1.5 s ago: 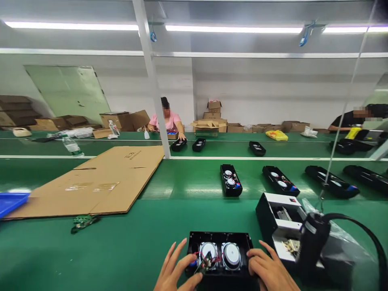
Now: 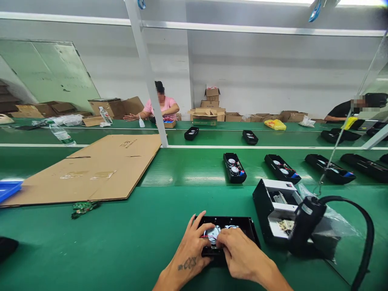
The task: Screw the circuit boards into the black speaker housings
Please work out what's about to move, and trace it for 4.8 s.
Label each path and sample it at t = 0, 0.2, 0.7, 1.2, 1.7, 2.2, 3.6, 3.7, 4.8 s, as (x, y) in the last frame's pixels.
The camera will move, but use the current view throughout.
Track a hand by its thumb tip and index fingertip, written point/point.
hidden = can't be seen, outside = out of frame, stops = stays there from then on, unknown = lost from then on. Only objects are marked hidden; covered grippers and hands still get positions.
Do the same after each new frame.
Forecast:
black speaker housing: (227, 238) (227, 239) (226, 236) (224, 228) (223, 228) (224, 229) (225, 239) (226, 239) (230, 242)
black electric screwdriver: (305, 225) (305, 225) (305, 225) (305, 225) (305, 225) (305, 225) (307, 228) (313, 230) (317, 253)
green circuit board: (216, 245) (216, 245) (216, 245) hidden hidden hidden (223, 251) (223, 251) (229, 254)
left hand: (206, 255)/(215, 250) (208, 257)/(214, 250) (210, 257)/(213, 253) (217, 241)/(206, 231) (215, 241)/(205, 230) (216, 242)/(203, 232) (208, 256)/(209, 254) (207, 255)/(209, 253) (218, 262)/(217, 258)
right hand: (229, 251)/(219, 252) (228, 255)/(218, 252) (229, 259)/(219, 253) (223, 240)/(216, 230) (221, 242)/(216, 229) (218, 245)/(218, 231) (290, 222)/(295, 221) (294, 222)/(299, 222) (282, 240)/(283, 238)

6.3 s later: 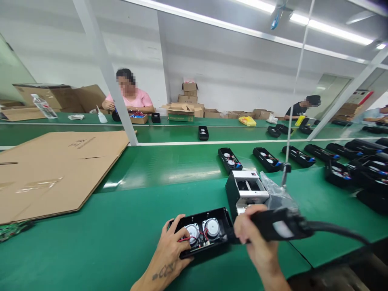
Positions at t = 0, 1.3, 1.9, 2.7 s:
black speaker housing: (202, 233) (195, 238) (196, 238) (201, 225)
black electric screwdriver: (272, 226) (232, 225) (217, 223) (257, 207)
left hand: (190, 253)/(188, 252) (197, 255)/(198, 249) (198, 256)/(202, 246) (196, 247)/(188, 238)
right hand: (245, 217)/(248, 214) (199, 229)/(205, 226) (188, 230)/(195, 228) (229, 203)/(232, 202)

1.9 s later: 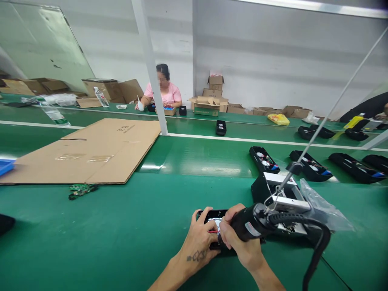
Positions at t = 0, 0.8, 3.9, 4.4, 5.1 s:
black speaker housing: (223, 232) (231, 221) (238, 159) stops
black speaker housing: (6, 224) hidden hidden (220, 230) (219, 235)
black electric screwdriver: (249, 224) (312, 220) (295, 215) stops
left hand: (221, 249)/(226, 241) (220, 240)/(213, 230) (205, 224)/(204, 230) unknown
right hand: (221, 223)/(226, 223) (274, 207)/(276, 206) unknown

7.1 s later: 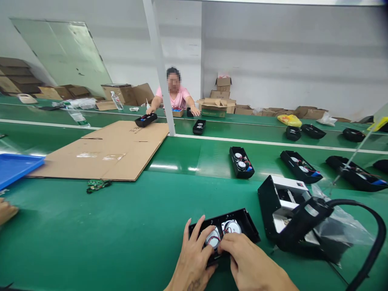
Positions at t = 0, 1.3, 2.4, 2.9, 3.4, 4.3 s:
black speaker housing: (223, 236) (219, 223) (223, 228) (223, 240) (224, 235) (232, 237)
black electric screwdriver: (304, 221) (304, 221) (304, 221) (298, 220) outside (317, 263)
green circuit board: hidden hidden hidden (222, 254) (223, 248) (230, 251)
left hand: (213, 257)/(215, 248) (209, 237)/(201, 224) (213, 252)/(206, 242) (211, 257)/(204, 256) (212, 253)/(208, 250) (225, 262)/(222, 252)
right hand: (233, 263)/(218, 259) (214, 237)/(217, 228) (223, 240)/(214, 228) (295, 218)/(294, 214) (343, 218)/(358, 222) (272, 252)/(272, 246)

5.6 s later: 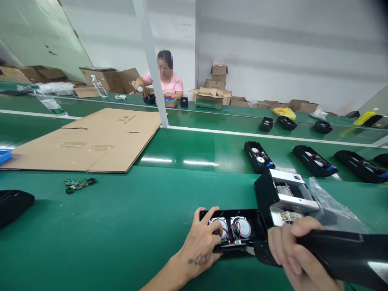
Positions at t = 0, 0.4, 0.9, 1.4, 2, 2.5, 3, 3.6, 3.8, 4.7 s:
black speaker housing: (232, 231) (231, 231) (235, 217) (230, 219) (230, 218) (234, 221) (233, 231) (230, 227) (234, 229) (229, 230)
black electric screwdriver: (330, 255) (317, 245) (322, 232) (318, 218) (318, 218) (318, 218) (318, 217) (354, 237) outside (272, 225)
left hand: (223, 254)/(219, 246) (223, 254)/(219, 247) (224, 236)/(215, 223) (223, 234)/(217, 222) (222, 234)/(214, 224) (221, 240)/(216, 230) (219, 252)/(217, 246) (218, 244)/(216, 242) (221, 250)/(219, 245) (223, 252)/(223, 247)
right hand: (300, 241)/(297, 235) (279, 230)/(279, 226) (296, 219)/(311, 211) (238, 229)/(233, 216) (236, 231)/(227, 218) (231, 238)/(223, 232) (306, 214)/(316, 208) outside/(343, 216) outside/(342, 217) (242, 221)/(245, 220)

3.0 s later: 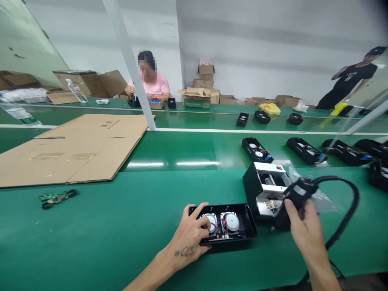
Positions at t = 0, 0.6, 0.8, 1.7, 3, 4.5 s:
black speaker housing: (222, 226) (219, 222) (223, 224) (219, 225) (218, 226) (214, 224)
black electric screwdriver: (294, 202) (318, 215) (339, 226) (247, 213) (238, 218) (306, 225)
green circuit board: (222, 238) (221, 234) (224, 236) hidden hidden (214, 236)
left hand: (209, 248)/(207, 242) (208, 240)/(206, 239) (212, 245)/(209, 241) (213, 247)/(213, 242) (216, 242)/(220, 232) (199, 245)/(200, 236)
right hand: (284, 200)/(293, 194) (368, 215)/(310, 198) (367, 236)/(303, 198) (220, 214)/(224, 213) (210, 219)/(215, 217) (280, 212)/(289, 211)

